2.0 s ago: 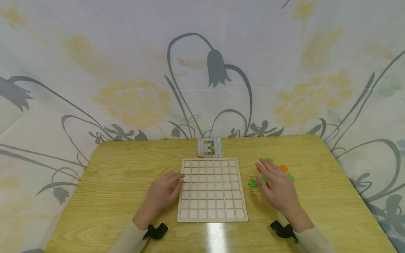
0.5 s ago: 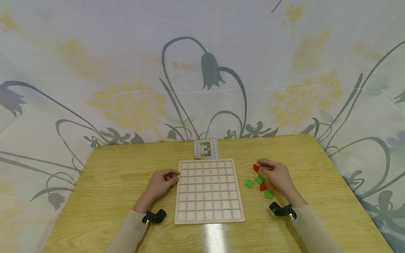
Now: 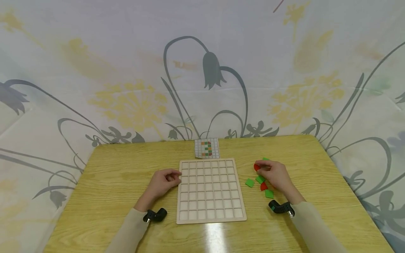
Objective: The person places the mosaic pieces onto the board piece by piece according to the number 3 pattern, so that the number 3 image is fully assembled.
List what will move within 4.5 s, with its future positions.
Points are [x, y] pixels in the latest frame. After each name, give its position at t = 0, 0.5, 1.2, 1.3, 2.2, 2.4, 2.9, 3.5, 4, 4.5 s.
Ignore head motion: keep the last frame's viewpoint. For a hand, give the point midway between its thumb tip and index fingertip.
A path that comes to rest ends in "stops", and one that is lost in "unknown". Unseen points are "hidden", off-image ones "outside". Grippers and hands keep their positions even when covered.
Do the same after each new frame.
red quarter-circle mosaic piece: [257, 167] [257, 168] [258, 168] [258, 168] [254, 169] [249, 170] [243, 168] [241, 169] [240, 170] [236, 171]
left hand: [184, 177] [184, 177] [184, 177] [184, 177] [184, 177] [184, 178] [184, 179] [185, 182] [186, 186] [187, 186]
right hand: [257, 167] [255, 168] [256, 166] [255, 167] [253, 168] [251, 169] [243, 168] [241, 170] [239, 170] [237, 170]

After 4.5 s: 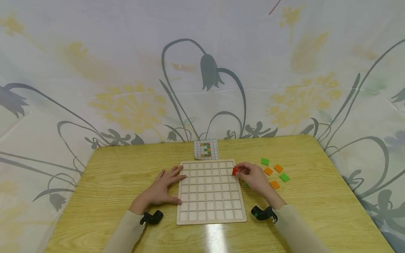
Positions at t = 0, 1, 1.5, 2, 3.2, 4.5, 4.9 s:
red quarter-circle mosaic piece: [235, 171] [226, 170] [220, 170] [216, 171] stops
right hand: [236, 170] [226, 169] [220, 168] [217, 168] [216, 169] [245, 170] [248, 179]

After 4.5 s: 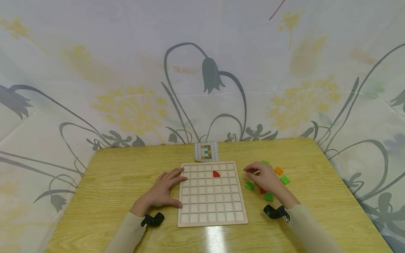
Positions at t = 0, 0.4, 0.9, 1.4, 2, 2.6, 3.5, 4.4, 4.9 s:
green square mosaic piece: [249, 186] [249, 186] [249, 186] [249, 186] [250, 186] [250, 186] [251, 184] [245, 181] [238, 178]
right hand: [246, 172] [248, 181] [247, 186] [248, 187] [248, 187] [248, 186] [248, 185] [243, 181] [237, 179]

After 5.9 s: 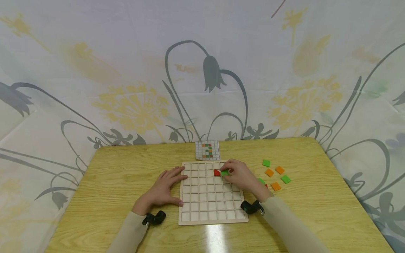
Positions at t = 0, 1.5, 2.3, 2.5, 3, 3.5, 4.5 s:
green square mosaic piece: [225, 173] [211, 173] stops
right hand: [222, 174] [210, 173] [209, 173] [210, 173] [212, 174] [212, 174] [212, 171]

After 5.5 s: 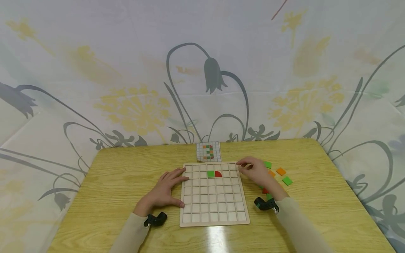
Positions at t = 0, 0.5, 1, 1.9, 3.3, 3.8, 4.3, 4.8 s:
orange square mosaic piece: [272, 174] [272, 174] [272, 174] [269, 173] [270, 177] [267, 175] [260, 174] [246, 177]
right hand: [239, 167] [258, 167] [268, 172] [269, 176] [267, 177] [265, 174] [258, 175] [244, 177]

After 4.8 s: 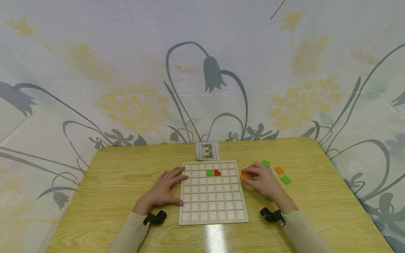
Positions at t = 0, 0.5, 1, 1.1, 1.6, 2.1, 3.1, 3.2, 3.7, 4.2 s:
orange square mosaic piece: [245, 176] [231, 175] [217, 173] [215, 173] [207, 174] [204, 173] stops
right hand: [243, 175] [228, 176] [215, 174] [214, 174] [206, 173] [203, 174] [203, 174] [204, 174] [204, 174] [209, 171]

